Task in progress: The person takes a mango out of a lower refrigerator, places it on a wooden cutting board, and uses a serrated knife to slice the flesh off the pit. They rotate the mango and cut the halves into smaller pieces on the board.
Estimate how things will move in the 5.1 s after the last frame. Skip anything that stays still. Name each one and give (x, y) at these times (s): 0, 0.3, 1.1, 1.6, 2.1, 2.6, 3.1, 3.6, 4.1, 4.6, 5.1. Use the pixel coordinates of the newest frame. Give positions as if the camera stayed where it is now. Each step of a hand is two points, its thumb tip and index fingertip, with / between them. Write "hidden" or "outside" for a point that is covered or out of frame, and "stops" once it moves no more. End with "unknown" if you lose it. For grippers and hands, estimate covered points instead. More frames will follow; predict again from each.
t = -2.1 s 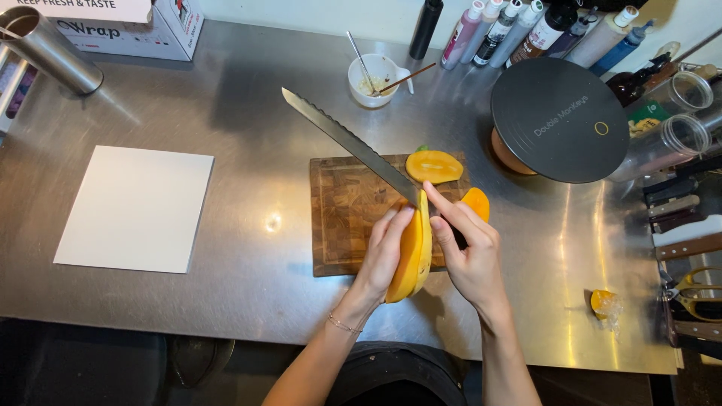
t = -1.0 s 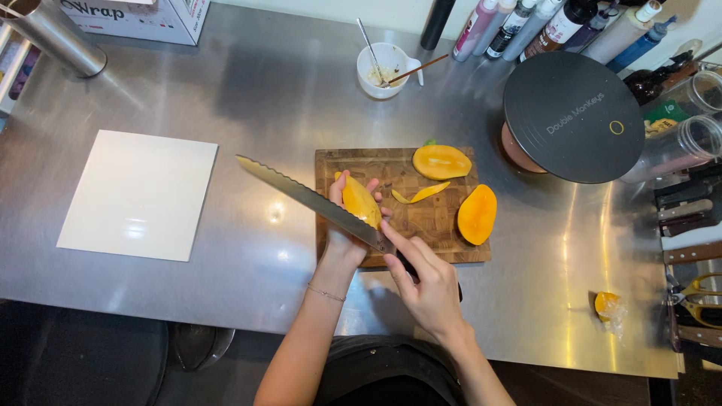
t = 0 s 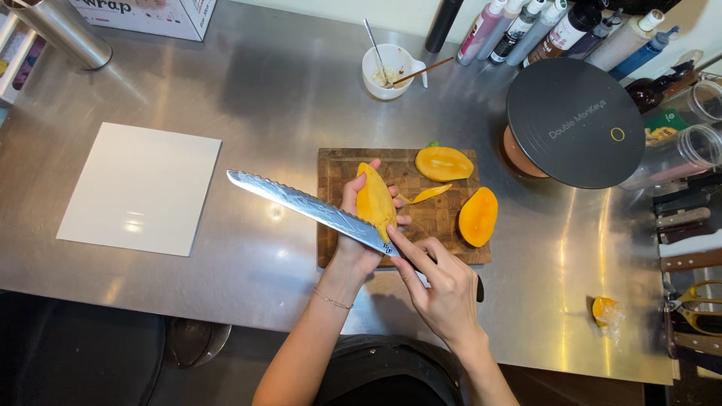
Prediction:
long serrated knife: (344, 223) (348, 219) (351, 214) (357, 206) (363, 197) (371, 186) (384, 165) (455, 128) (360, 227) stops
mango half: (375, 201) (380, 206) (385, 213) (388, 214) (391, 218) (395, 224) (404, 237) (368, 218) (372, 208) (372, 205) (376, 202)
left hand: (361, 177)/(378, 162) (366, 178)/(386, 163) (365, 177)/(397, 165) (369, 180)/(402, 168) (373, 184)/(407, 172) (378, 188)/(417, 177) (394, 199)/(428, 212) (358, 189)/(384, 189) (354, 184)/(381, 186) (355, 179)/(380, 178) (361, 174)/(389, 171)
right hand: (394, 260)/(393, 227) (399, 257)/(398, 224) (408, 255)/(406, 219) (413, 248)/(410, 211) (417, 240)/(416, 204) (422, 229)/(422, 193) (434, 217)/(435, 179) (485, 191)/(484, 164) (409, 255)/(409, 221) (403, 260)/(398, 229) (407, 258)/(404, 225)

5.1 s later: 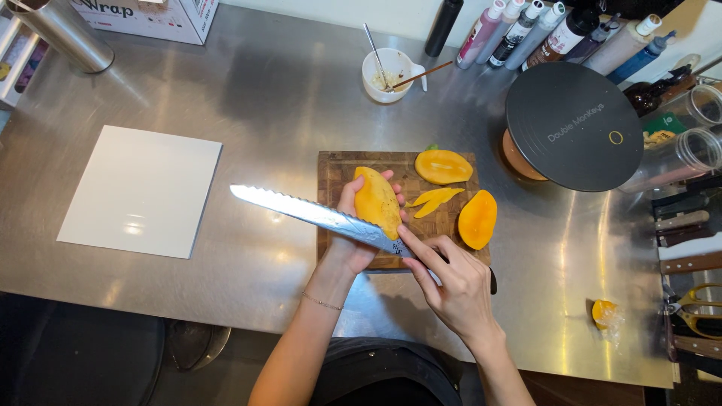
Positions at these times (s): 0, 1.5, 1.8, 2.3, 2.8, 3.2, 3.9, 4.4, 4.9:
long serrated knife: (354, 228) (362, 214) (371, 201) (374, 189) (382, 183) (385, 183) (402, 195) (458, 174) (352, 219)
mango half: (376, 204) (391, 217) (399, 225) (402, 232) (403, 244) (401, 247) (392, 255) (365, 207) (370, 202)
left hand: (360, 177)/(389, 174) (369, 181)/(413, 183) (379, 190)/(422, 191) (390, 203)/(425, 207) (403, 205)/(430, 237) (412, 213)/(427, 240) (414, 235)/(412, 234) (351, 178)/(377, 176) (353, 181)/(377, 179)
right hand: (406, 259)/(402, 227) (422, 250)/(415, 215) (429, 239)/(423, 205) (433, 231)/(430, 193) (443, 226)/(435, 191) (446, 223)/(437, 202) (433, 229)/(434, 218) (462, 212)/(473, 192) (398, 255)/(394, 220)

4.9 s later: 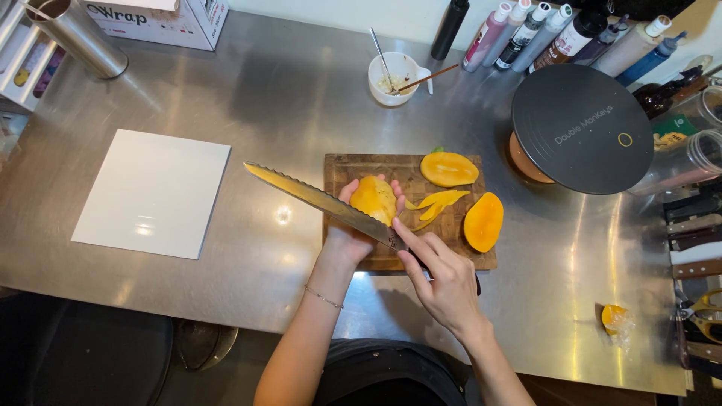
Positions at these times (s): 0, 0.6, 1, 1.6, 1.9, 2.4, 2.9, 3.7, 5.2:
long serrated knife: (355, 219) (356, 220) (360, 214) (363, 209) (361, 210) (367, 202) (375, 192) (382, 181) (343, 235)
mango half: (373, 202) (375, 201) (379, 200) (382, 205) (383, 207) (389, 216) (393, 225) (400, 243) (372, 203)
left hand: (356, 180)/(380, 179) (361, 175)/(385, 171) (361, 174)/(387, 168) (366, 173)/(398, 167) (369, 173)/(401, 169) (380, 178)/(414, 177) (388, 186)/(421, 185) (404, 207)/(427, 217) (363, 176)/(376, 165)
right hand: (401, 255)/(397, 220) (403, 255)/(400, 223) (407, 253)/(404, 216) (412, 248)/(407, 212) (412, 252)/(408, 212) (419, 242)/(415, 205) (426, 236)/(423, 196) (441, 226)/(434, 197) (391, 265)/(390, 225)

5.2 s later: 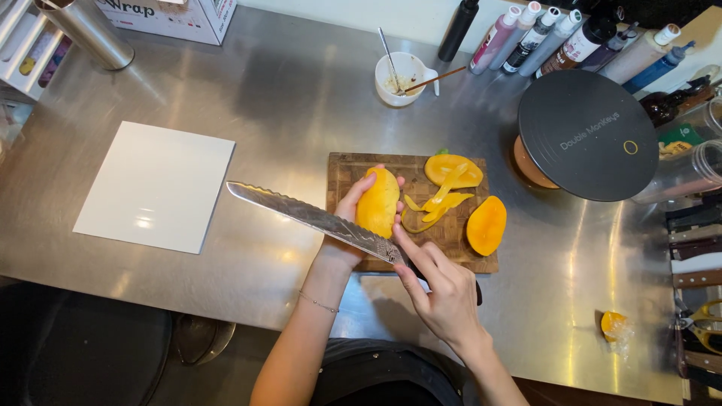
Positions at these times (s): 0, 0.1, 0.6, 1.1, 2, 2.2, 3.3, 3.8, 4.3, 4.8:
long serrated knife: (350, 235) (352, 232) (355, 232) (356, 226) (364, 205) (367, 198) (437, 178) (522, 212) (556, 219) (402, 215)
mango half: (378, 204) (377, 204) (379, 205) (381, 204) (382, 221) (383, 227) (370, 214) (389, 173) (365, 182) (365, 182)
mango half: (486, 226) (486, 226) (486, 226) (486, 226) (486, 226) (486, 226) (486, 226) (486, 226) (513, 204) (449, 202)
left hand: (370, 176)/(383, 166) (369, 176)/(383, 167) (371, 179)/(383, 168) (374, 180)/(391, 164) (384, 190)/(402, 177) (384, 185)/(405, 183) (389, 196)/(390, 194) (396, 187)/(394, 155) (499, 237)/(492, 185) (417, 166)/(431, 185)
right hand: (397, 267)/(398, 227) (399, 265)/(399, 227) (402, 263)/(398, 227) (405, 258)/(402, 222) (414, 247)/(415, 211) (418, 242)/(420, 205) (461, 222)/(457, 211) (513, 247)/(529, 237) (538, 256)/(547, 250) (466, 256)/(473, 224)

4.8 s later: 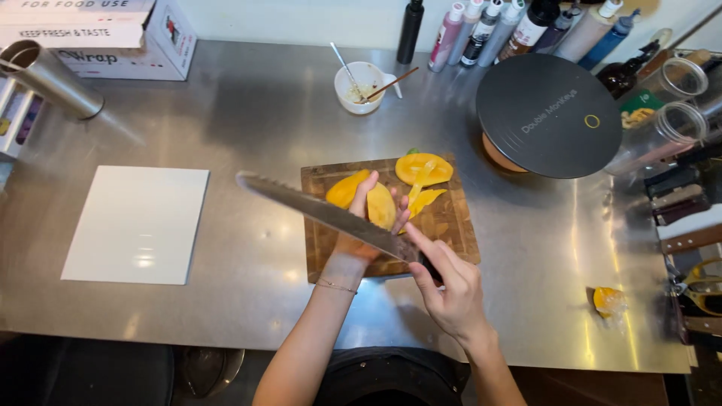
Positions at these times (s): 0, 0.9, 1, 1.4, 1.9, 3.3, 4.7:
long serrated knife: (352, 224) (319, 241) (320, 241) (320, 239) (318, 237) (326, 207) (408, 177)
mango half: (381, 208) (354, 219) (355, 218) (359, 222) (348, 219) (365, 251) (345, 234)
left hand: (372, 173)/(390, 189) (347, 186)/(359, 201) (348, 187)/(361, 201) (355, 196)/(360, 198) (314, 189)/(354, 200) (356, 205)/(375, 194) (327, 197)/(354, 198)
right hand: (419, 256)/(421, 224) (369, 267)/(360, 234) (370, 268)/(361, 235) (374, 267)/(368, 236) (380, 268)/(371, 233) (393, 249)/(386, 211) (432, 221)/(423, 201)

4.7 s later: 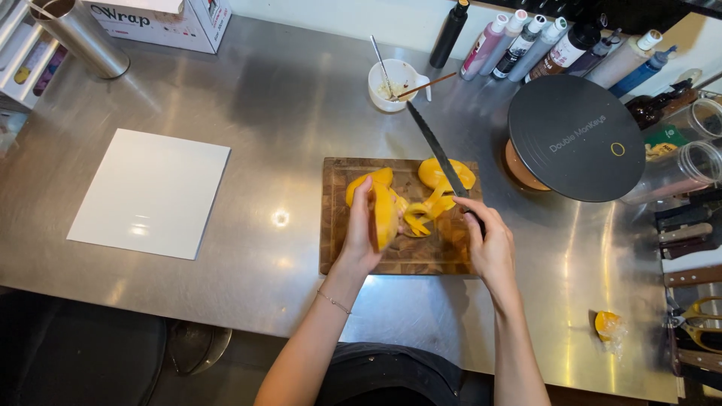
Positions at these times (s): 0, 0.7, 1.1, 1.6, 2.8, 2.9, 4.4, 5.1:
long serrated knife: (447, 169) (345, 230) (344, 226) (342, 224) (350, 205) (350, 202) (379, 165) (447, 175)
mango half: (384, 215) (369, 208) (370, 206) (369, 203) (384, 213) (385, 214) (411, 241) (361, 215)
left hand: (366, 179)/(390, 184) (349, 178)/(365, 179) (350, 181)/(369, 174) (351, 180)/(375, 165) (358, 176)/(395, 166) (359, 177)/(396, 166) (408, 203)/(437, 186) (346, 187)/(373, 187)
right hand: (465, 214)/(458, 195) (385, 265)/(384, 233) (388, 262)/(387, 229) (391, 259)/(390, 224) (409, 247)/(405, 208) (410, 244)/(406, 205) (444, 212)/(436, 184) (465, 220)/(466, 199)

